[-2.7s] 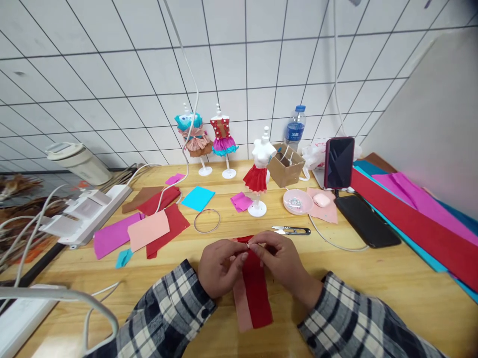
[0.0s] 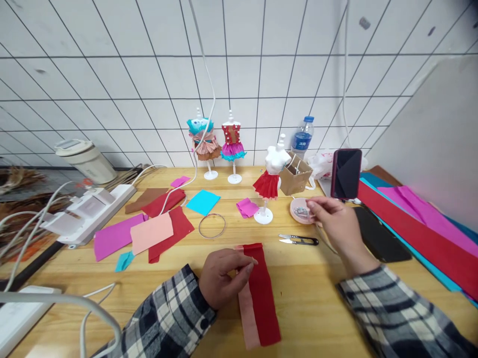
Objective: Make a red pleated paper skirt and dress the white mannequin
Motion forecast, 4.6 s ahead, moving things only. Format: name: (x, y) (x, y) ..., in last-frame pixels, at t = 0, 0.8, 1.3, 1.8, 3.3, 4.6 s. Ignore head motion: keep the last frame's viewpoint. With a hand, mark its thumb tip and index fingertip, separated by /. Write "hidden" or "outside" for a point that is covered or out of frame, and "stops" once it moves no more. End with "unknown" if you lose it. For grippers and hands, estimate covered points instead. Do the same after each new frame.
left hand: (249, 264)/(256, 266) (248, 264)/(255, 263) (251, 269)/(259, 270) (252, 269)/(259, 268) (255, 263)/(258, 262) (260, 249)/(256, 236)
right hand: (305, 201)/(304, 200) (264, 254)/(256, 252) (256, 267)/(254, 261) (261, 256)/(260, 257) (263, 259)/(259, 263) (273, 244)/(263, 229)

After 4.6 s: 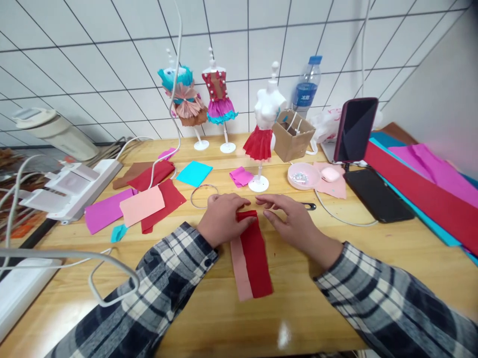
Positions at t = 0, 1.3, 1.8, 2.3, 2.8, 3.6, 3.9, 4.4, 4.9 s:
left hand: (253, 218)/(249, 206) (250, 213)/(251, 217) (252, 212)/(254, 216) (250, 213)/(250, 215) (250, 212)/(251, 215) (252, 217)/(253, 217) (251, 217)/(251, 217) stops
right hand: (266, 212)/(255, 197) (263, 214)/(256, 211) (262, 214)/(252, 210) (261, 222)/(248, 217) (264, 212)/(256, 202) (258, 219)/(255, 213) (263, 215)/(259, 216) stops

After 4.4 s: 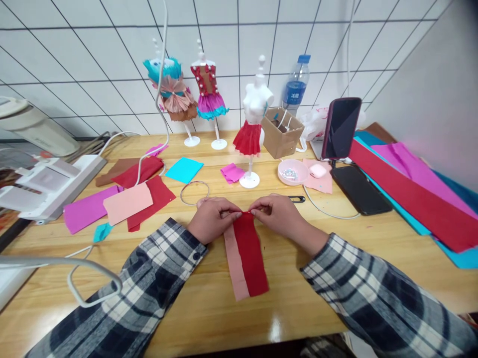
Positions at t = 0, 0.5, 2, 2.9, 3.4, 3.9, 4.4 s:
left hand: (240, 214)/(240, 214) (238, 213)/(239, 215) (235, 216)/(237, 216) (229, 217)/(232, 219) (225, 223)/(237, 226) (228, 225)/(237, 224) (238, 222)/(238, 214)

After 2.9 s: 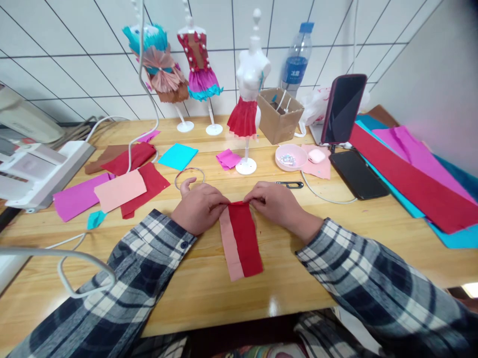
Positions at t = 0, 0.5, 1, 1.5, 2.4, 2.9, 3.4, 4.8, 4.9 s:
red and pink layered paper strip: (240, 240) (240, 240) (241, 241) (244, 239) (215, 193) (230, 189) (229, 188) (235, 189) (235, 189)
left hand: (224, 203)/(228, 206) (220, 209)/(232, 212) (223, 211)/(232, 211) (232, 207)/(233, 200) (187, 179)/(190, 159) (235, 220)/(233, 212) (229, 212)/(232, 215) (224, 206)/(228, 206) (224, 206)/(229, 202)
right hand: (254, 200)/(244, 203) (258, 199)/(248, 203) (255, 197)/(244, 196) (248, 203)/(247, 203) (243, 207)/(238, 209) (247, 207)/(244, 207) (245, 210)/(242, 205) (250, 208)/(247, 200) (249, 208)/(247, 200)

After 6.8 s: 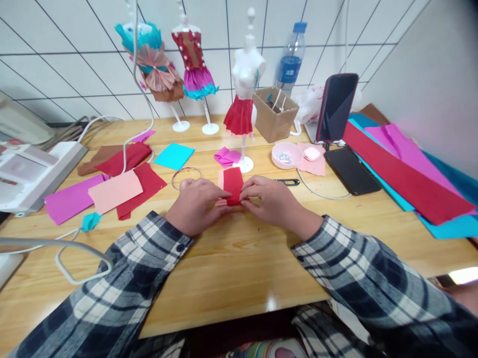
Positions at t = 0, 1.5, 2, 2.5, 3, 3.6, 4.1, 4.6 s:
red and pink layered paper strip: (232, 187) (241, 233) (239, 232) (240, 232) (241, 233) (242, 233) (248, 229) (233, 225)
left hand: (232, 208)/(231, 198) (225, 208)/(224, 206) (220, 207)/(222, 209) (218, 207)/(224, 211) (223, 216)/(224, 219) (226, 201)/(225, 201) (227, 208)/(228, 207) (221, 206)/(223, 203)
right hand: (246, 202)/(241, 202) (240, 201)/(237, 201) (241, 200)/(236, 201) (245, 198)/(244, 204) (254, 197)/(245, 198) (245, 200)/(244, 203) stops

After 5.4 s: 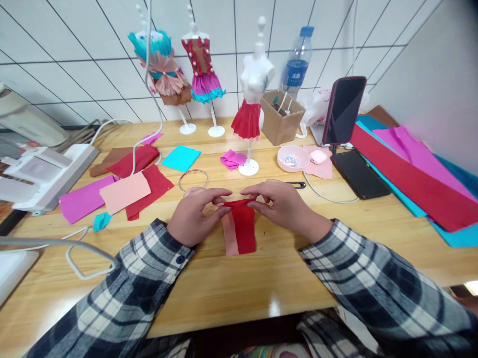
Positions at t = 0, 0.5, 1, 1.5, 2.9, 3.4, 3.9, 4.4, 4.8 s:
red and pink layered paper strip: (239, 226) (242, 230) (229, 209) (233, 205) (238, 200) (230, 194) (235, 197) stops
left hand: (227, 207)/(230, 194) (234, 212)/(234, 201) (222, 201)/(225, 199) (234, 214)/(232, 197) (227, 187)/(233, 182) (233, 214)/(234, 215) (230, 215)/(230, 218) (227, 216)/(230, 219) (227, 213)/(220, 216)
right hand: (250, 203)/(242, 195) (249, 204)/(242, 196) (249, 201)/(244, 195) (252, 198)/(249, 200) (247, 179)/(245, 181) (249, 211)/(246, 213) (242, 216)/(240, 216) (244, 214)/(244, 216) (245, 213)/(247, 214)

